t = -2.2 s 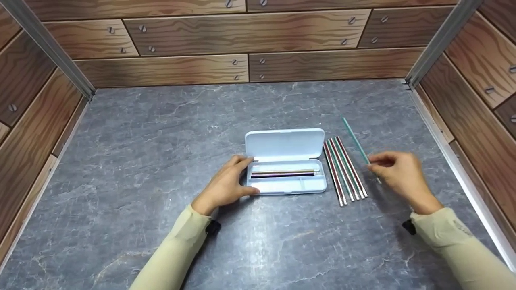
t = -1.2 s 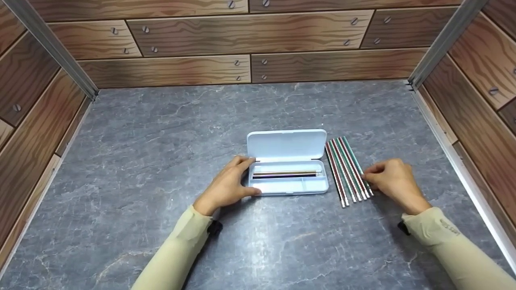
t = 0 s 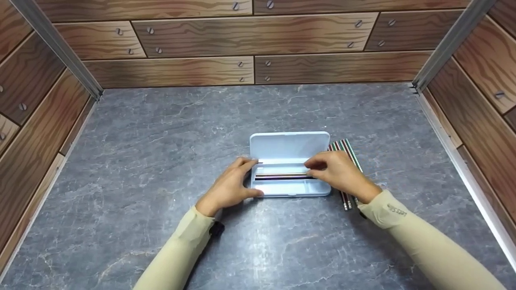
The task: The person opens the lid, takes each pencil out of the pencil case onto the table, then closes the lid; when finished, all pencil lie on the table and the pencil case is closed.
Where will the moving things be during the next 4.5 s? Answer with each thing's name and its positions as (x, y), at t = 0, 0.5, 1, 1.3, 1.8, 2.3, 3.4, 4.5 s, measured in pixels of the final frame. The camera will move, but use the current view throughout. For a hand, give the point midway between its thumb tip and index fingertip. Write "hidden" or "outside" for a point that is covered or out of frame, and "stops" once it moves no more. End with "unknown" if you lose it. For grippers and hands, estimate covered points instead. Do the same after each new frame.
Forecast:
yellow pencil: (288, 174) (289, 173) (289, 173) (289, 169) (319, 146) (360, 156) (365, 167) (365, 166)
right hand: (312, 172) (308, 176) (309, 176) (310, 174) (337, 161) (369, 171) (373, 176) (312, 178)

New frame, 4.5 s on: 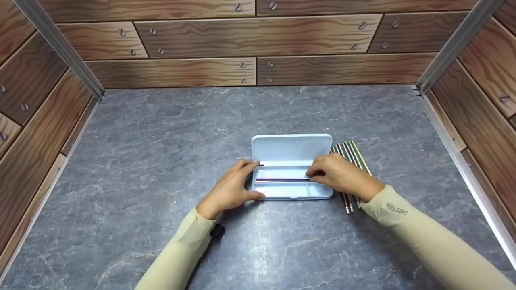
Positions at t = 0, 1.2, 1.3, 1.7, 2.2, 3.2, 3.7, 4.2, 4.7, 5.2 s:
black pencil: (289, 180) (304, 157) (316, 151) (363, 147) (372, 167) stops
right hand: (314, 181) (330, 170) (340, 166) (379, 166) (384, 183) (379, 176) (325, 174) (314, 184) stops

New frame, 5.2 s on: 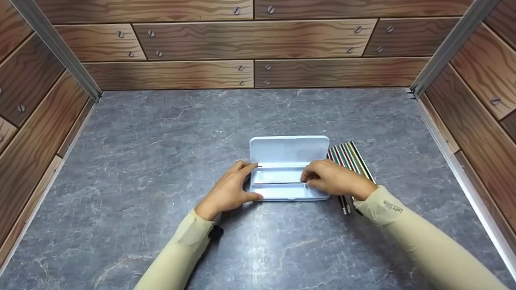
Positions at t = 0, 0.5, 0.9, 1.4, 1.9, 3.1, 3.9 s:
dark blue striped pencil: (288, 183) (289, 180) (303, 162) (353, 152) (376, 162) (372, 170) hidden
right hand: (311, 187) (311, 186) (321, 175) (362, 170) (384, 178) (362, 162) (334, 148)

